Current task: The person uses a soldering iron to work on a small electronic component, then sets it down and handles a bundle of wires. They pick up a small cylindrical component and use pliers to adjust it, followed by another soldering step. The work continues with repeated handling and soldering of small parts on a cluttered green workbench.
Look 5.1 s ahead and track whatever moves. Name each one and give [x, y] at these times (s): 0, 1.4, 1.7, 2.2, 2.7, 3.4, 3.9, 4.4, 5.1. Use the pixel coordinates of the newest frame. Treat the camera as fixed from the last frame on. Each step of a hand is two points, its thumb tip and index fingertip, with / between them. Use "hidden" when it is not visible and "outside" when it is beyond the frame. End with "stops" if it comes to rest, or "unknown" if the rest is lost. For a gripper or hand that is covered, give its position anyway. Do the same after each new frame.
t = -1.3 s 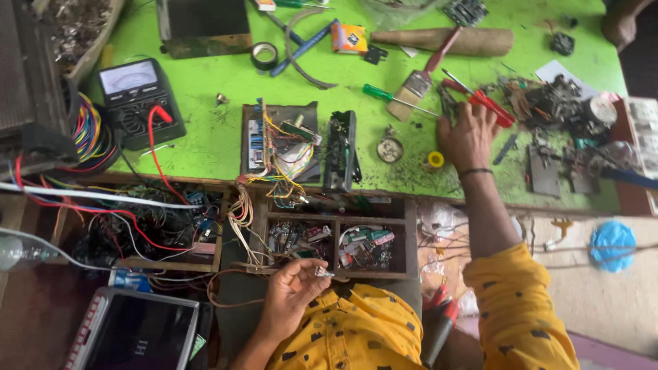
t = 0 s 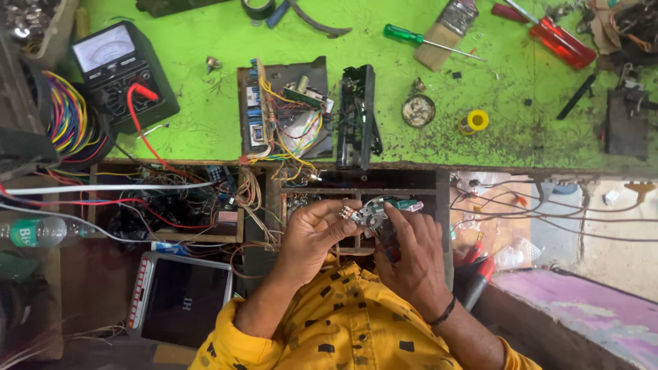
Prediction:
small metal potentiometer: [347, 213] [346, 206] [349, 208] [353, 208] [356, 211] [355, 212] [355, 216] [361, 218] [354, 214]
cutting pliers with black and red handles: [379, 226] [371, 236] [376, 241] [380, 235] [383, 235] [383, 238] [380, 246] [543, 171] [545, 98]
left hand: [352, 225]/[358, 205] [344, 213]/[356, 200] [345, 213]/[358, 201] [352, 218]/[363, 202] [355, 220]/[366, 206] [355, 222]/[365, 207] [352, 221]/[365, 209] [362, 229]/[366, 207] [353, 225]/[359, 205]
right hand: [382, 247]/[389, 204] [370, 256]/[378, 230] [368, 266]/[368, 246] [380, 259]/[385, 221] [381, 256]/[387, 220] [380, 258]/[387, 222] [375, 271]/[382, 258] [509, 182]/[512, 172] [543, 104]/[573, 89]

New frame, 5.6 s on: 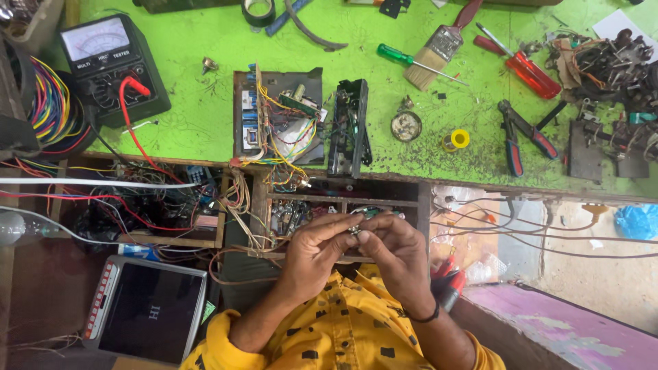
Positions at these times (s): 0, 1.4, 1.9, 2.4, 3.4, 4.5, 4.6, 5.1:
small metal potentiometer: [354, 230] [354, 237] [355, 239] [358, 246] stops
left hand: [353, 237]/[360, 218] [354, 240]/[366, 223] [354, 244]/[365, 228] [354, 247]/[368, 232] [355, 255]/[371, 239] [358, 256]/[362, 238] stops
right hand: [365, 236]/[364, 231] [364, 241]/[363, 237] [365, 243]/[363, 242] [366, 247]/[371, 249] [369, 253]/[373, 254] [369, 254]/[366, 248] stops

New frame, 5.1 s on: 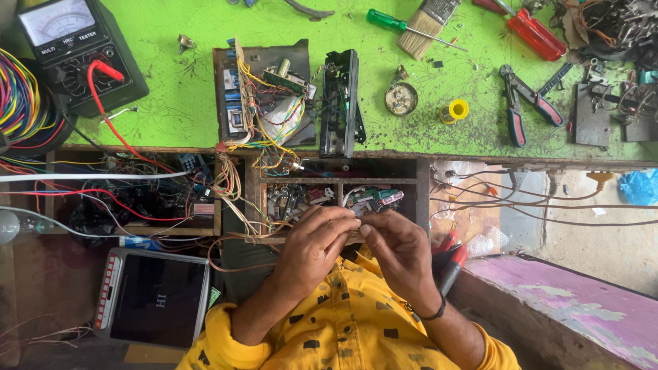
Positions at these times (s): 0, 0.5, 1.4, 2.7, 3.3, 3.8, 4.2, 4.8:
right hand: [365, 231]/[359, 224] [365, 230]/[359, 224] [362, 231]/[357, 223] [366, 231]/[362, 219] [362, 231]/[363, 204] [360, 230]/[363, 208] [359, 232]/[361, 210] [354, 235]/[355, 215]

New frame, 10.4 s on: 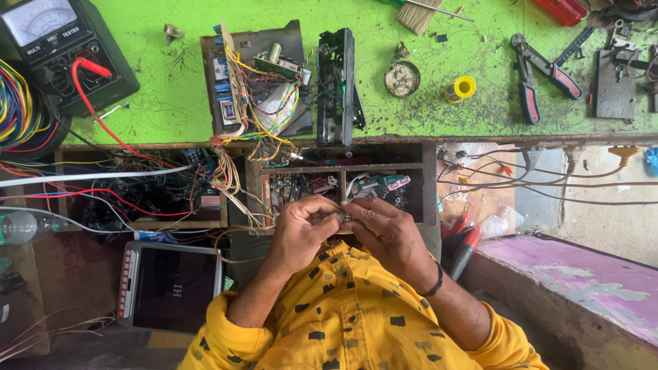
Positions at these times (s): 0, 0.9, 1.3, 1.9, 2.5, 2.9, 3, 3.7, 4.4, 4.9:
small metal potentiometer: [345, 217] [333, 184] [340, 192] [343, 206] [311, 169] [226, 159] [225, 160] [335, 157] [333, 170] [335, 183]
green-handled screwdriver: [414, 3] [414, 3] [414, 3] outside [374, 190] [400, 141] [565, 90] [363, 185] [368, 189] [368, 202]
left hand: [341, 218]/[342, 222] [343, 188]/[340, 181] [348, 198]/[347, 192] [344, 214]/[350, 207] [312, 174]/[309, 160] [243, 156]/[231, 145] [235, 159]/[247, 148] [340, 164]/[345, 160] [339, 176]/[339, 172] [343, 189]/[342, 183]
right hand: [353, 227]/[345, 203] [370, 179]/[382, 156] [409, 109]/[430, 76] [455, 14]/outside [409, 191]/[393, 177] [464, 153]/[459, 145] [502, 128]/[488, 121] [380, 177]/[382, 170] [382, 182]/[380, 182] [380, 197]/[379, 195]

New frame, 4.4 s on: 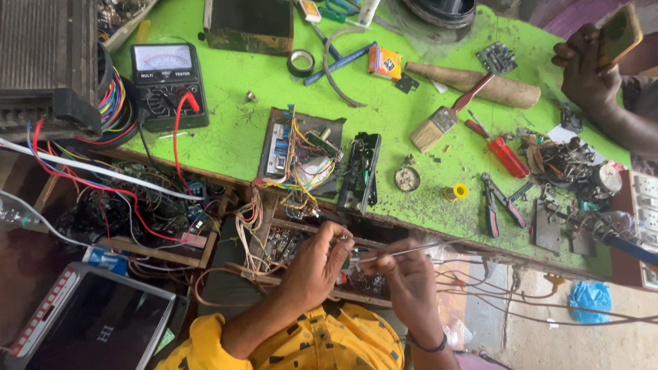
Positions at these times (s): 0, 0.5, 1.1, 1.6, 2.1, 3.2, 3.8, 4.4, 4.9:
small metal potentiometer: [344, 236] [344, 247] [344, 249] [336, 230] [373, 258] [299, 228] [294, 233] [371, 287] [336, 265]
green-handled screwdriver: [370, 259] [369, 270] [370, 271] [354, 246] [377, 259] [501, 217] [447, 198] [374, 288] [480, 215]
left hand: [350, 242]/[348, 239] [352, 253]/[349, 249] [353, 253]/[345, 244] [346, 236]/[335, 225] [376, 265]/[366, 251] [286, 220]/[302, 223] [284, 224]/[298, 225] [366, 285]/[371, 297] [338, 268]/[348, 273]
right hand: [380, 257]/[377, 257] [377, 269]/[375, 267] [368, 277]/[363, 271] [389, 266]/[400, 258] [389, 262]/[382, 243] [516, 218]/[512, 216] [449, 205]/[448, 199] [394, 269]/[393, 256] [442, 200]/[439, 196]

